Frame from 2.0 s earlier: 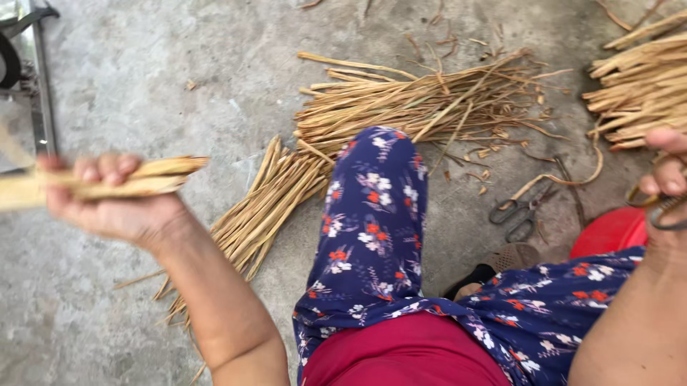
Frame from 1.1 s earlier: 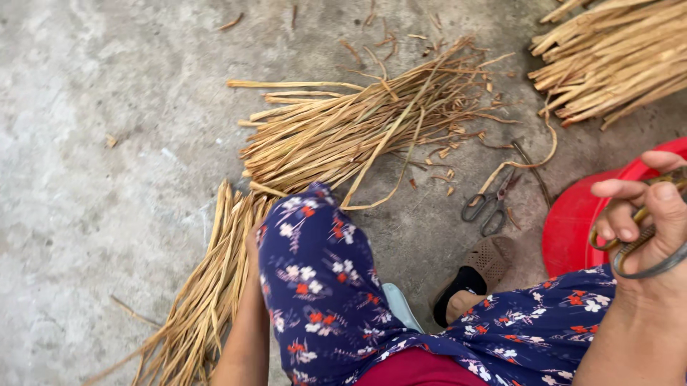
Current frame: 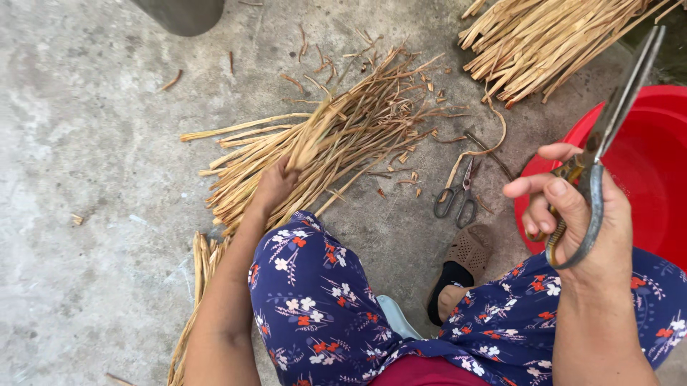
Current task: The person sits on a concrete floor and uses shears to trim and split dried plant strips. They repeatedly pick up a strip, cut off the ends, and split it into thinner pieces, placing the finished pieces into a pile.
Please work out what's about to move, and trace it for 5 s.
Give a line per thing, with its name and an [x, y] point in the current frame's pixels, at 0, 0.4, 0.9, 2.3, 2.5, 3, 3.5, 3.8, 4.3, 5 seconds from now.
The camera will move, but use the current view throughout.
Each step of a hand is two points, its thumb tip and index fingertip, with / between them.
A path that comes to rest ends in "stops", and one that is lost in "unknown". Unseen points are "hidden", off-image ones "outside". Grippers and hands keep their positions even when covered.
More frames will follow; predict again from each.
large metal shears: [590, 161] [522, 178] [465, 154] [512, 157] [530, 153] [550, 145] [503, 154] [543, 138] [666, 153] [580, 156]
small bunch of dried strips: [309, 139] [251, 101] [295, 108] [316, 106] [315, 92] [425, 135] [463, 167] [445, 176] [428, 166] [429, 181]
left hand: [305, 166]/[304, 164] [247, 55]/[245, 35] [266, 75]/[236, 44] [268, 73]/[275, 55] [224, 73]/[233, 57] [365, 111]/[383, 111] [482, 203]/[477, 159] [453, 200]/[466, 191] [445, 186]/[447, 185] [455, 199]/[451, 170]
right hand: [554, 181]/[549, 159] [499, 176]/[491, 160] [452, 148]/[446, 145] [472, 163]/[500, 149] [493, 146]/[500, 147] [495, 145]/[519, 109] [467, 174]/[488, 129] [499, 165]/[525, 133] [590, 171]/[639, 126] [511, 185]/[563, 152]

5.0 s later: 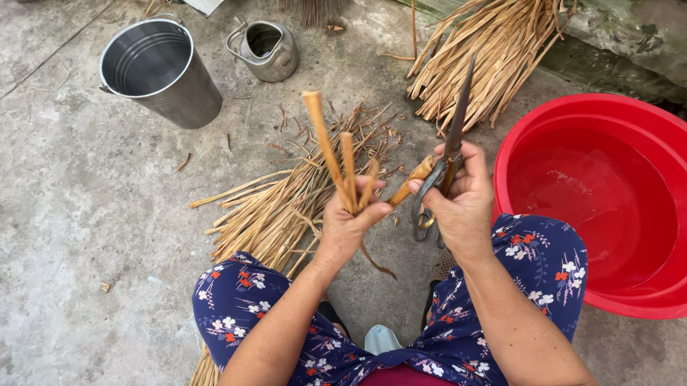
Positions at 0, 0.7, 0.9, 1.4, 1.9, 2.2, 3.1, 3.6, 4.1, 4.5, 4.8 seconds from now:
large metal shears: [451, 152] [389, 184] [382, 184] [382, 190] [413, 171] [431, 162] [465, 158] [412, 174] [388, 184] [427, 163] [410, 169]
small bunch of dried strips: [356, 193] [339, 186] [342, 188] [347, 192] [356, 195] [374, 200] [382, 204] [356, 194] [359, 194] [366, 196] [382, 195]
left hand: [384, 205]/[378, 185] [359, 184]/[360, 176] [368, 190]/[366, 181] [371, 190]/[367, 186] [383, 199]/[379, 193] [399, 213]/[399, 207] [384, 203]/[406, 213] [353, 184]/[366, 188] [360, 185]/[380, 184] [377, 196]/[387, 193] [392, 206]/[399, 207]
right hand: [413, 183]/[439, 151] [371, 225]/[393, 168] [365, 225]/[389, 168] [363, 222]/[390, 169] [387, 196]/[398, 167] [399, 187]/[414, 156] [418, 182]/[423, 147] [382, 195]/[392, 164] [368, 207]/[378, 183] [387, 187]/[401, 157] [385, 190]/[393, 155]

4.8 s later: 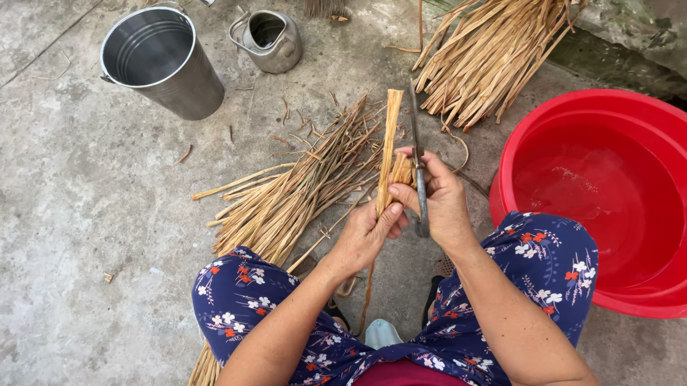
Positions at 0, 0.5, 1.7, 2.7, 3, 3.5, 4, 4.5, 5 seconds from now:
large metal shears: [419, 166] [496, 139] [402, 184] [438, 159] [437, 161] [459, 150] [445, 190] [373, 252] [423, 209]
small bunch of dried strips: [389, 193] [400, 190] [351, 193] [368, 186] [388, 197] [404, 189] [330, 178] [257, 173] [255, 165]
left hand: [399, 204]/[405, 205] [402, 210]/[396, 185] [375, 188]/[371, 180] [384, 192]/[388, 182] [403, 205]/[409, 198] [399, 203]/[383, 186] [289, 140]/[306, 130] [214, 122]/[229, 107] [252, 135]/[273, 134]
right hand: [392, 188]/[401, 152] [449, 158]/[479, 130] [374, 211]/[397, 162] [396, 185]/[412, 154] [403, 177]/[420, 150] [419, 164]/[435, 138] [396, 214]/[408, 190] [365, 276]/[366, 257] [405, 231]/[400, 181]

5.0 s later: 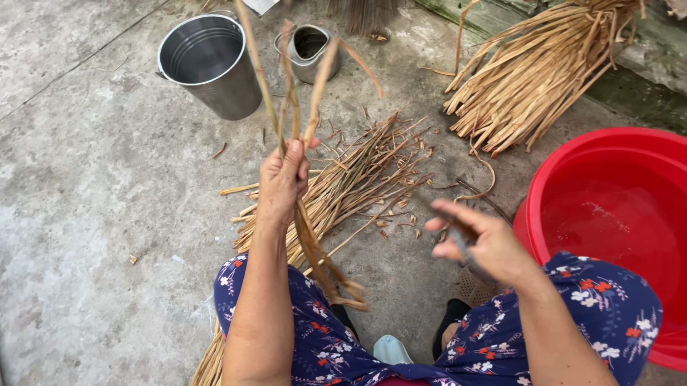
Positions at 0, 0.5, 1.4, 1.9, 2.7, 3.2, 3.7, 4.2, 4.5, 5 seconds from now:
large metal shears: [456, 234] [448, 206] [440, 219] [461, 207] [495, 187] [509, 190] [456, 186] [454, 191] [465, 185] [427, 200]
small bunch of dried strips: [294, 172] [364, 193] [367, 189] [377, 189] [377, 195] [329, 181] stops
left hand: [295, 142]/[315, 144] [373, 194]/[383, 203] [376, 191]/[387, 198] [377, 198]/[379, 206] [377, 208]/[381, 203] [334, 180]/[347, 183] [336, 192]/[351, 194] [342, 192]/[356, 191] [339, 182]/[353, 189] [341, 181]/[356, 188]
right hand: [435, 254]/[434, 203] [426, 235]/[446, 190] [423, 245]/[432, 219] [438, 228]/[449, 207] [471, 215]/[478, 186] [484, 204]/[481, 191] [446, 200]/[431, 193] [439, 208]/[433, 184] [461, 195]/[440, 180] [417, 215]/[406, 202]

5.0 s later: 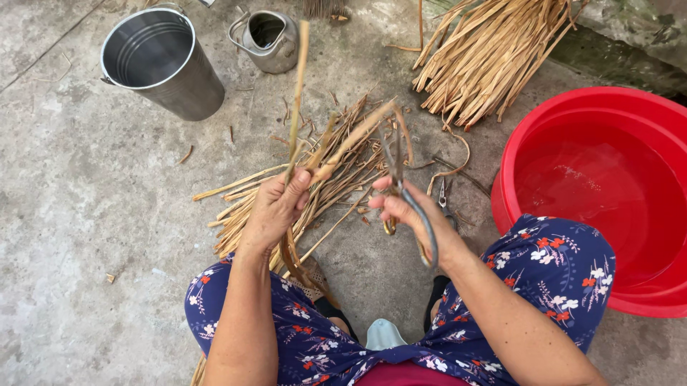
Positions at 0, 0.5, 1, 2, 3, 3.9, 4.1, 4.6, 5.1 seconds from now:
large metal shears: [398, 182] [440, 161] [373, 197] hidden [546, 161] [565, 192] [570, 190] [540, 171] [541, 152]
small bunch of dried strips: [297, 177] [309, 178] [338, 171] outside hidden hidden hidden hidden hidden
loose pile of untrimmed dried strips: [309, 191] [309, 191] [309, 191] [309, 191] [309, 191] [302, 181] [315, 177] stops
left hand: [307, 173]/[325, 178] [316, 173]/[336, 180] [333, 151]/[350, 148] outside [284, 265]/[264, 255] [318, 237]/[299, 200] [344, 224]/[315, 198] [318, 213]/[311, 209] [304, 188]/[298, 185]
right hand: [389, 199]/[378, 186] [419, 173]/[413, 166] [352, 222]/[362, 190] unknown

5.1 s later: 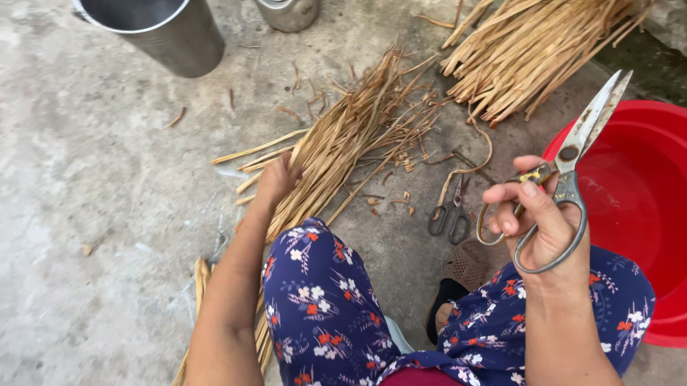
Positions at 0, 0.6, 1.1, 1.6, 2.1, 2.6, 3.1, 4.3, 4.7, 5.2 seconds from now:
large metal shears: [565, 163] [486, 141] [496, 149] [521, 133] [547, 135] [513, 149] [499, 149] [454, 163] [461, 156] [483, 158]
small bunch of dried strips: [301, 152] [256, 95] [342, 143] [422, 146] [438, 179] [418, 196] [389, 186] [386, 190] [398, 195] [417, 192]
left hand: [306, 162]/[299, 158] [223, 45]/[236, 38] [318, 120]/[334, 121] [405, 139]/[424, 166] [457, 199]/[463, 178] [433, 206]/[449, 194] [408, 190]/[407, 177] [407, 187]/[405, 175] [413, 201]/[419, 195] [428, 212]/[429, 194]
right hand: [528, 189]/[522, 166] [456, 159]/[452, 139] [459, 164]/[458, 135] [456, 154]/[485, 127] [502, 166]/[529, 129] [469, 171]/[496, 138] [453, 174]/[475, 134] [419, 182]/[431, 158] [428, 177]/[446, 144] [437, 179]/[470, 146]

